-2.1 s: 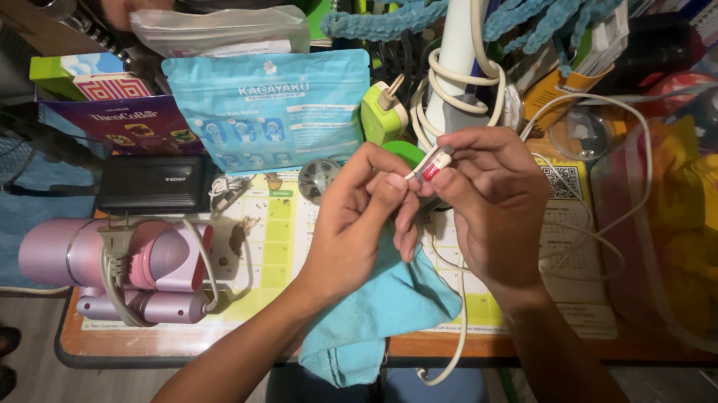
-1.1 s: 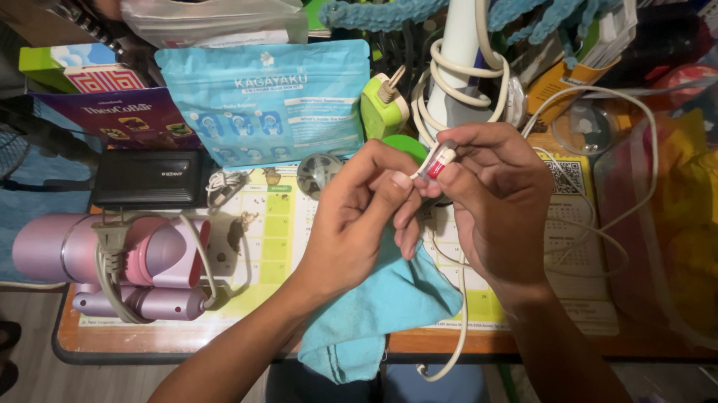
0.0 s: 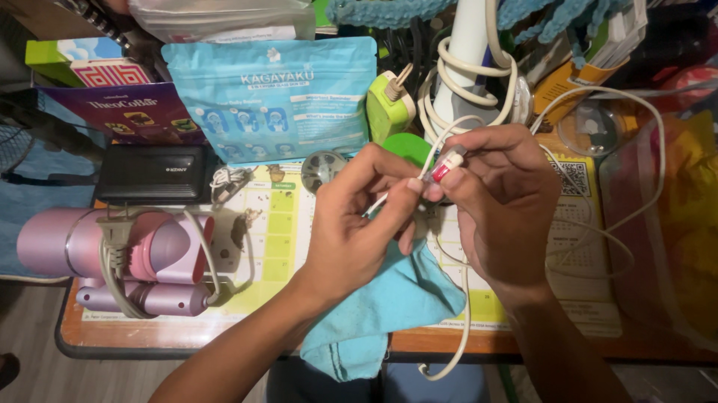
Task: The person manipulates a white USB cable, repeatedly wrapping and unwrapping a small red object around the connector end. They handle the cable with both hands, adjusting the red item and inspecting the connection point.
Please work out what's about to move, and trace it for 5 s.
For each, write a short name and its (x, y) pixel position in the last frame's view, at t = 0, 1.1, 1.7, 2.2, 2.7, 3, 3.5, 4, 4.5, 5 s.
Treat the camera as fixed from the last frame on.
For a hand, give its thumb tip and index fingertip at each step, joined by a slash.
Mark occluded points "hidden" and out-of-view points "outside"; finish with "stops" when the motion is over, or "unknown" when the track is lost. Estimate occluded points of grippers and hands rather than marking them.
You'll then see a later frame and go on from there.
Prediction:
small red and white clip-like object: (447, 166) (445, 167) (465, 158) (456, 158) (453, 158) stops
right hand: (451, 174)/(465, 152) (448, 177)/(464, 155) (464, 168)/(478, 139) (461, 161)/(474, 138) (460, 164)/(472, 134) (456, 162)/(465, 136) (455, 166)/(455, 134) (462, 164)/(469, 134) (456, 170)/(460, 139) (454, 171)/(460, 144)

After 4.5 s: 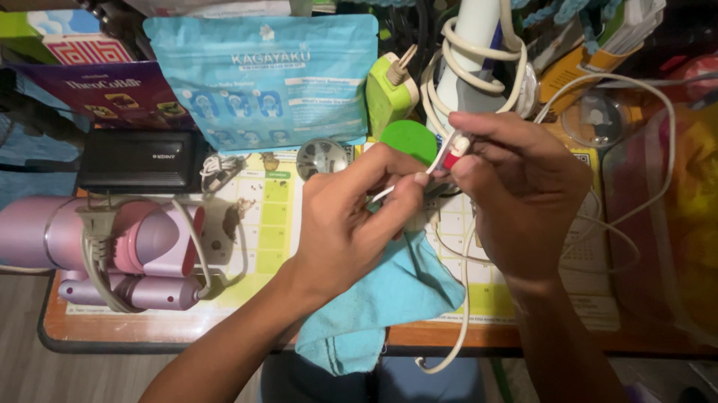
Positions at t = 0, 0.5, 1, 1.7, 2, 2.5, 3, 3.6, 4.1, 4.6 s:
white USB cable: (436, 161) (437, 159) (422, 139) (442, 152) (443, 149) (455, 141) (454, 145) (443, 140) (438, 138) (432, 120)
small red and white clip-like object: (455, 152) (456, 151) (492, 149) hidden hidden hidden hidden hidden hidden hidden
left hand: (416, 180)/(417, 172) (416, 178)/(417, 174) (397, 154)/(406, 169) (422, 175)/(416, 169) (425, 177)/(419, 170) (430, 184)/(430, 166) (432, 180)/(429, 170) (418, 162)/(411, 165) (415, 156)/(412, 157) (410, 145)/(410, 118)
right hand: (463, 159)/(468, 126) (461, 160)/(468, 131) (487, 156)/(502, 127) (441, 168)/(444, 155) (444, 167)/(447, 156) (446, 161)/(448, 152) (447, 164)/(449, 156) (463, 170)/(462, 170) (481, 175)/(475, 169) (465, 172)/(460, 161)

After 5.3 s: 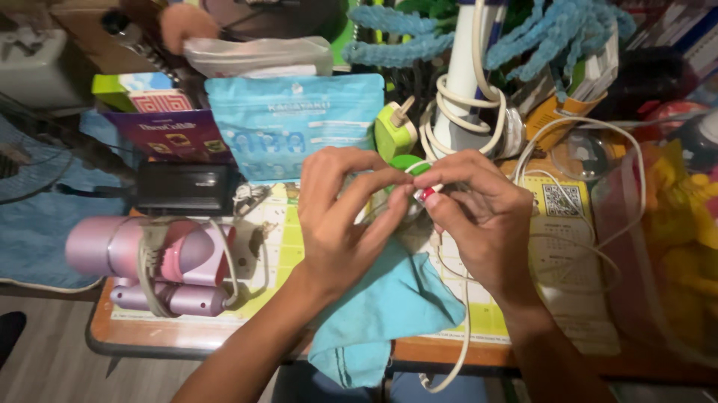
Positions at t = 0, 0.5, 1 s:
white USB cable: (415, 167) (414, 169) (406, 179)
small red and white clip-like object: (427, 193) (421, 190) (450, 191)
left hand: (404, 189)/(399, 177) (390, 182)/(382, 171) (365, 187)/(363, 181)
right hand: (433, 197)/(421, 180) (424, 194)/(413, 172) (455, 201)/(447, 180)

